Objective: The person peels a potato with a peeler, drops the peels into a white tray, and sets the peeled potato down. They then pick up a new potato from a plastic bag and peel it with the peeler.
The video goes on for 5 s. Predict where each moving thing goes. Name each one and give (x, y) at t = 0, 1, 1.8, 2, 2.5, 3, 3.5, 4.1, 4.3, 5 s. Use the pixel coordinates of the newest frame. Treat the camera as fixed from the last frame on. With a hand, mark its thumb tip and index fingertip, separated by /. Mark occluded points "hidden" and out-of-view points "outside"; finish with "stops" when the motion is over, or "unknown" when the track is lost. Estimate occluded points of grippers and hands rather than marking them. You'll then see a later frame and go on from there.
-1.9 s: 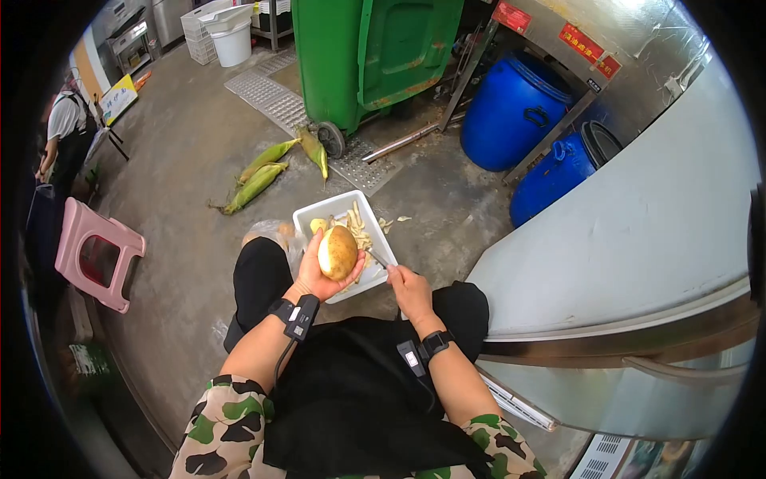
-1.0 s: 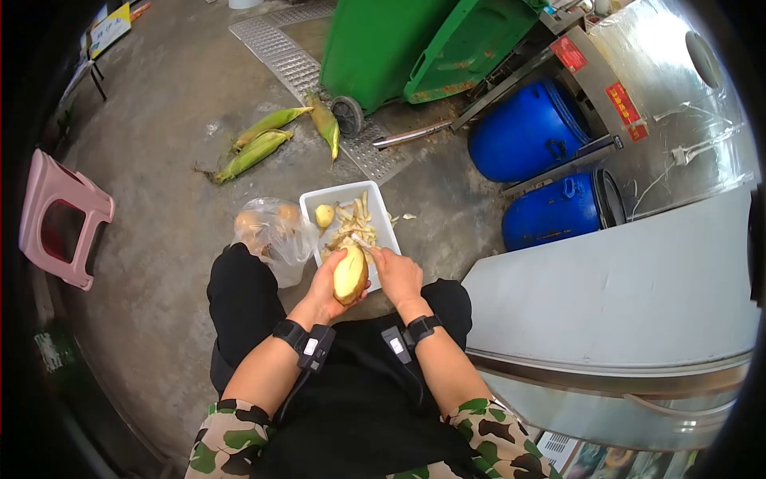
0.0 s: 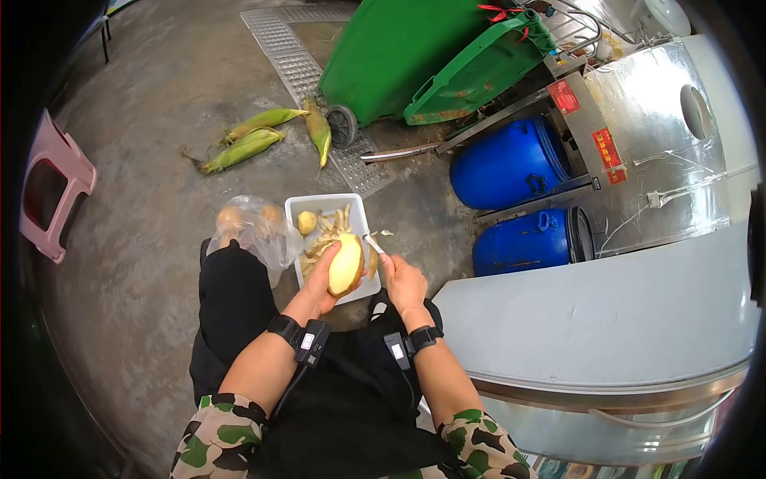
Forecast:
large oval potato, yellow flesh: (346, 263) (356, 268) (359, 277) (347, 267) (345, 266) (357, 277) (335, 264) (341, 263) (344, 264) (353, 287)
metal peeler: (378, 249) (399, 245) (381, 250) (382, 251) (354, 278) (380, 260) (384, 257) (386, 260) (357, 285) (375, 258)
left hand: (335, 242)/(355, 250) (350, 252)/(367, 252) (356, 266)/(367, 261) (338, 247)/(358, 250) (334, 242)/(357, 250) (346, 250)/(373, 258) (323, 245)/(337, 245) (323, 240)/(346, 243) (329, 241)/(355, 246) (344, 260)/(364, 269)
right hand: (384, 256)/(391, 269) (400, 256)/(401, 263) (389, 257)/(391, 269) (390, 261)/(388, 270) (361, 283)/(366, 282) (379, 257)/(384, 267) (390, 268)/(396, 268) (389, 272)/(395, 278) (368, 293)/(377, 297) (379, 270)/(385, 277)

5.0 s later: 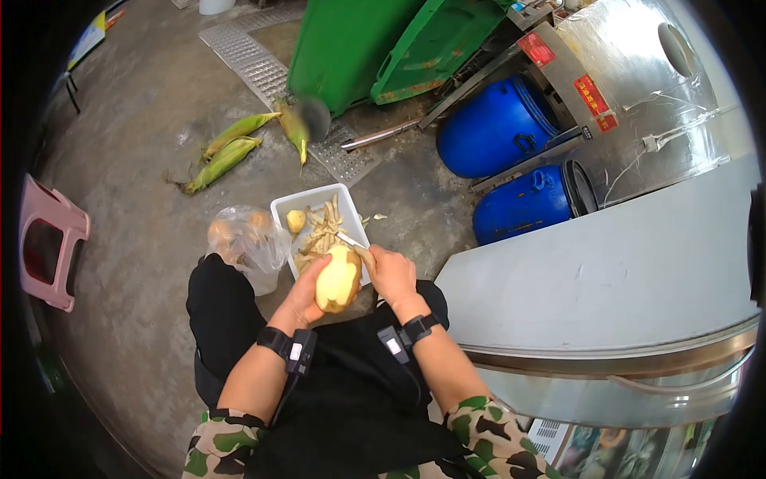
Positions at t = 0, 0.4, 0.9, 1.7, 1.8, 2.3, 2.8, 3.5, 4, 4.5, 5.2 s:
large oval potato, yellow flesh: (337, 278) (326, 261) (334, 266) (327, 273) (331, 272) (359, 276) (335, 254) (337, 261) (319, 246) (337, 265) (327, 260)
metal peeler: (356, 244) (363, 222) (354, 245) (365, 238) (370, 239) (367, 248) (366, 266) (359, 243) (352, 252) (353, 250) (356, 244)
left hand: (323, 252)/(347, 257) (310, 240)/(333, 242) (322, 243)/(343, 248) (323, 260)/(330, 251) (336, 265)/(334, 251) (366, 277)/(360, 254) (327, 231)/(342, 235) (332, 240)/(345, 242) (308, 224)/(325, 228) (331, 239)/(345, 251) (322, 236)/(332, 243)
right hand: (361, 255)/(370, 262) (370, 230)/(378, 240) (362, 248)/(369, 259) (372, 248)/(379, 257) (377, 250)/(378, 258) (378, 255)/(367, 263) (379, 275)/(376, 278) (367, 249)/(366, 259) (365, 261)/(365, 267) (356, 252)/(358, 263) (363, 250)/(366, 262)

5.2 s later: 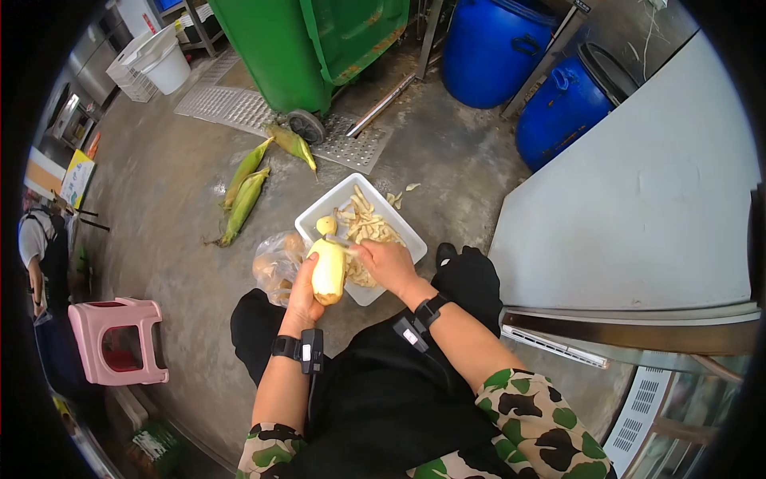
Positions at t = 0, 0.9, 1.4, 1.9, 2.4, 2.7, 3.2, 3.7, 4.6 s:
large oval potato, yellow flesh: (327, 271) (326, 266) (320, 264) (340, 256) (340, 279) (333, 273) (330, 271) (348, 285) (338, 283)
metal peeler: (346, 245) (347, 246) (357, 232) (353, 232) (347, 234) (348, 257) (348, 243) (358, 251) (342, 266)
left hand: (310, 251)/(329, 251) (309, 246)/(333, 248) (305, 261)/(320, 247) (342, 261)/(334, 239) (324, 252)/(348, 250) (310, 251)/(334, 250) (340, 265)/(333, 250) (359, 293)/(351, 262) (353, 287)/(339, 268)
right hand: (353, 251)/(367, 258) (354, 249)/(368, 256) (364, 235)/(364, 256) (361, 233)/(351, 251) (340, 258)/(341, 249) (337, 269)/(343, 265) (346, 258)/(352, 258) (362, 255)/(373, 261) (351, 268)/(362, 273)

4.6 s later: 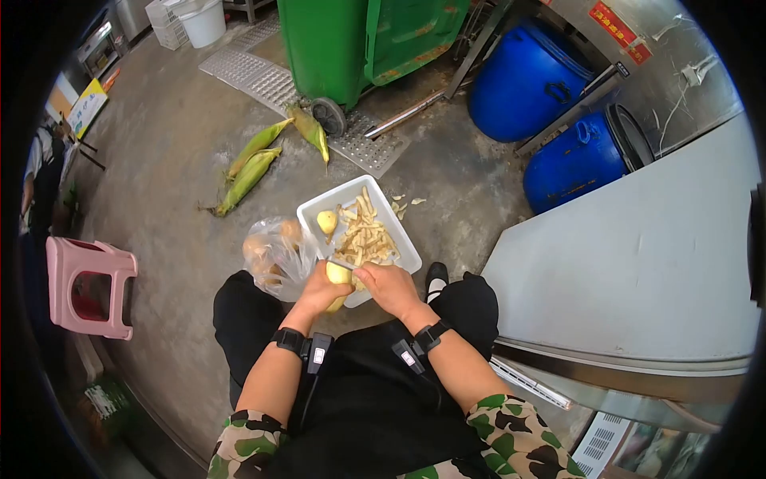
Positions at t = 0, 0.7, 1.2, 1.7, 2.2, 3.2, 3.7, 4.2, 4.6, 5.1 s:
large oval potato, yellow flesh: (339, 281) (345, 275) (344, 271) (347, 276) (339, 270) (342, 262) (342, 256) (350, 266) (343, 262) (336, 263)
metal peeler: (348, 266) (361, 264) (367, 266) (371, 242) (353, 257) (361, 251) (361, 255) (361, 233) (357, 259) (375, 240)
left hand: (353, 289)/(342, 267) (351, 292)/(334, 264) (339, 262)/(335, 250) (342, 284)/(360, 256) (354, 283)/(342, 252) (349, 280)/(337, 242) (348, 259)/(325, 237) (347, 264)/(353, 247) (357, 267)/(348, 244) (351, 275)/(340, 249)
right hand: (358, 270)/(366, 277) (362, 267)/(377, 276) (348, 265)/(354, 260) (364, 262)/(356, 251) (363, 262)/(370, 268) (374, 251)/(376, 271) (349, 260)/(353, 263) (360, 251)/(359, 253) (368, 263)/(379, 270) (371, 248)/(374, 259)

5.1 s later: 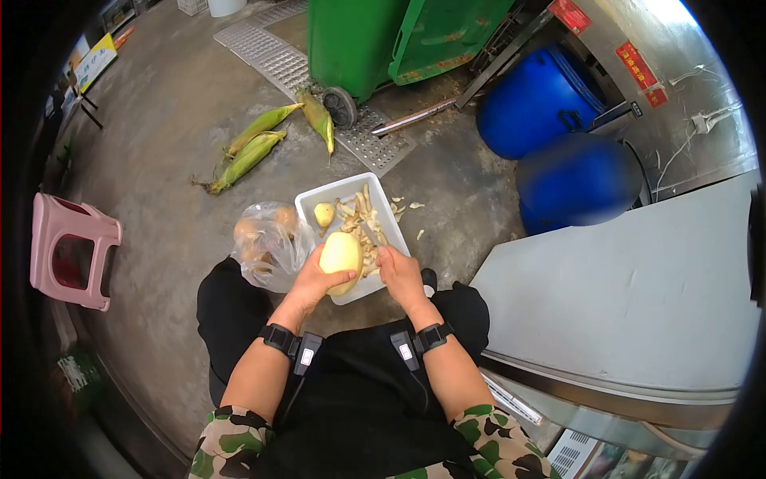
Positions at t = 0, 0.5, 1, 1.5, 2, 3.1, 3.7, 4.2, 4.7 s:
large oval potato, yellow flesh: (341, 261) (356, 258) (356, 271) (361, 270) (355, 263) (322, 248) (318, 245) (324, 249) (309, 246)
metal peeler: (383, 243) (382, 259) (363, 245) (373, 249) (379, 244) (372, 244) (362, 241) (350, 246) (364, 244)
left hand: (356, 276)/(346, 247) (359, 275)/(348, 243) (364, 296)/(358, 251) (363, 287)/(358, 246) (355, 255)/(350, 247) (308, 235)/(326, 233) (304, 229)/(317, 229) (312, 235)/(321, 234) (293, 233)/(307, 231)
right hand: (379, 251)/(378, 262) (378, 247)/(363, 263) (377, 248)/(366, 264) (385, 256)/(385, 267) (371, 252)/(370, 255) (373, 255)/(372, 265) (360, 261)/(363, 261) (354, 261)/(362, 263) (366, 260)/(370, 266)

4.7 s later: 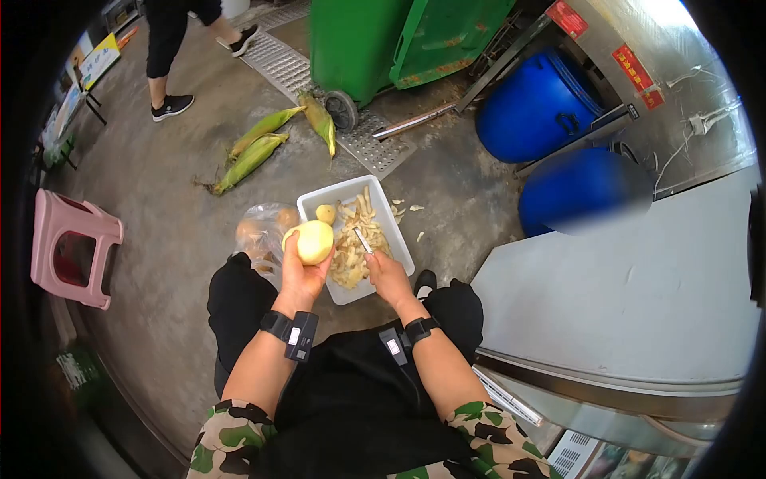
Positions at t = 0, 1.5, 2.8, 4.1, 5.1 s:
large oval potato, yellow flesh: (312, 242) (355, 209) stops
metal peeler: (365, 243) (413, 191) (395, 183) hidden (209, 198)
large brown potato: hidden hidden hidden (291, 276) (183, 183)
left hand: (296, 231)/(309, 229) (327, 221)/(334, 225) (282, 243)/(284, 244) (281, 276)/(290, 263) (168, 178)/(182, 181)
right hand: (367, 258)/(371, 264) (413, 192)/(406, 192) (394, 193)/(388, 192) (350, 258)/(348, 254) (271, 237)/(274, 231)

